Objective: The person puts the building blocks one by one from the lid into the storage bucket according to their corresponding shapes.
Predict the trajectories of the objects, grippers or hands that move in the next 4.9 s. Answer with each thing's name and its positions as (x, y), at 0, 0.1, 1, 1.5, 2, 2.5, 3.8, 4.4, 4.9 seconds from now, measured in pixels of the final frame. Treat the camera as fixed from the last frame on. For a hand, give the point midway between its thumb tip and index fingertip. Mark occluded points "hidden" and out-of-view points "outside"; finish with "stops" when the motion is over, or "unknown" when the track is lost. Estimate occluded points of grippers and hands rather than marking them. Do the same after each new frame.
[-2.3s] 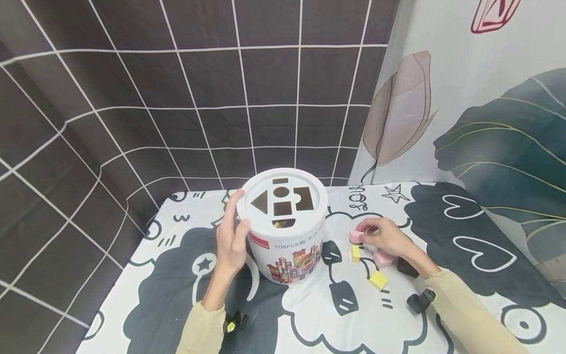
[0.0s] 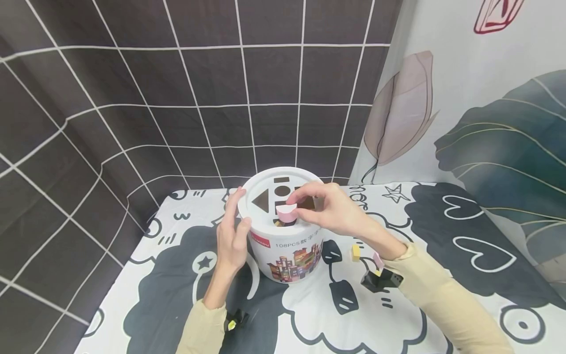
dark purple triangular block: (407, 264) (407, 264) (407, 264) (407, 264) (407, 264) (407, 264) (407, 265) (401, 247) (386, 223)
right hand: (295, 211) (294, 213) (342, 201) (397, 226) (414, 248) (419, 257) (412, 265) (407, 247) (392, 222)

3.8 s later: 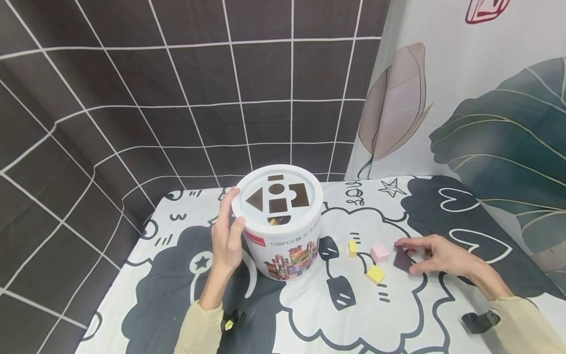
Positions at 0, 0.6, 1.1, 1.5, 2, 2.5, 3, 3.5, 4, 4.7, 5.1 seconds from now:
dark purple triangular block: (402, 260) (396, 242) (380, 219) (359, 200) (336, 188) (303, 178) (276, 180) (258, 189) (254, 194) hidden hidden
right hand: (408, 259) (403, 242) (387, 217) (368, 198) (344, 185) (312, 177) (284, 179) (264, 188) (259, 196) (304, 177) (356, 194)

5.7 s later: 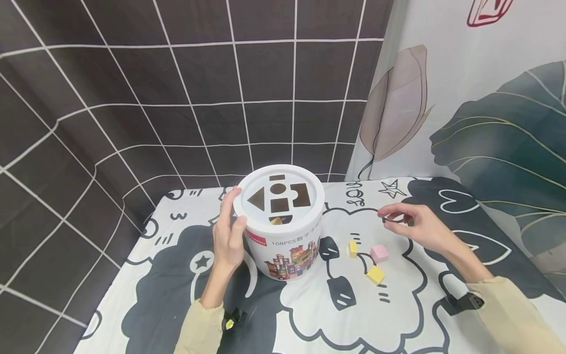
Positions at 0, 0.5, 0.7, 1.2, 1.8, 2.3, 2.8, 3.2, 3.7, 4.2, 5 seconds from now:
pink cube block: (379, 253) (379, 253) (379, 253) (379, 253) (379, 253) (380, 253) (381, 251) (382, 245) (380, 239) (374, 231) (365, 214)
right hand: (387, 221) (395, 239) (395, 243) (391, 251) (387, 254) (387, 254) (389, 252) (389, 247) (389, 240) (383, 231) (374, 213)

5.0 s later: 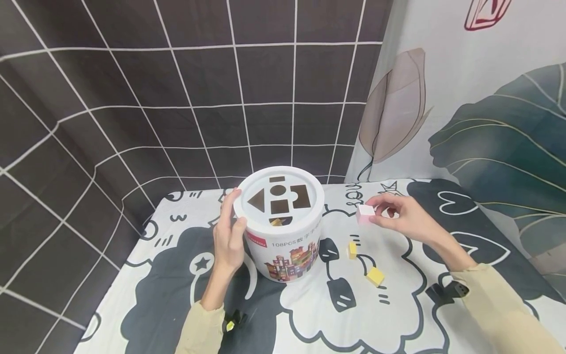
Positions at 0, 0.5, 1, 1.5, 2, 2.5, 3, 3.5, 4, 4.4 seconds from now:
pink cube block: (365, 214) (357, 200) (347, 191) (329, 187) (301, 191) (283, 197) (278, 203) hidden hidden hidden
right hand: (374, 214) (365, 200) (355, 191) (337, 186) (311, 190) (292, 196) (287, 203) (321, 191) (358, 199) (367, 212)

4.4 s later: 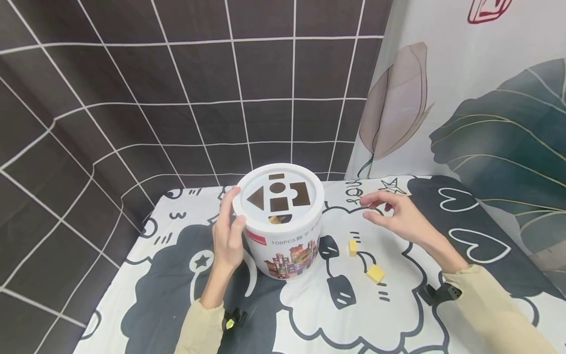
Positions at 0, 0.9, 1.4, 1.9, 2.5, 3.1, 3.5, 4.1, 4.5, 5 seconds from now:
yellow square block: (376, 273) (376, 273) (376, 273) (376, 273) (375, 274) (376, 270) (377, 249) (370, 222) (360, 208) (331, 191)
right hand: (367, 210) (384, 248) (383, 266) (381, 272) (378, 275) (380, 272) (383, 252) (376, 225) (366, 210) (338, 194)

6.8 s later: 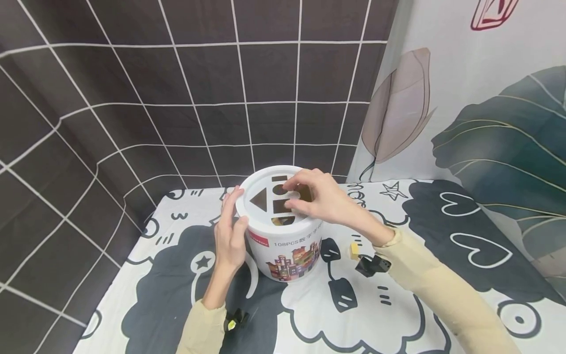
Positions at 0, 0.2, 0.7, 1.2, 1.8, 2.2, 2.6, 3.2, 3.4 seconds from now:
right hand: (291, 198) (316, 187) (358, 217) (364, 242) (361, 251) (361, 253) (361, 254) (365, 253) (366, 252)

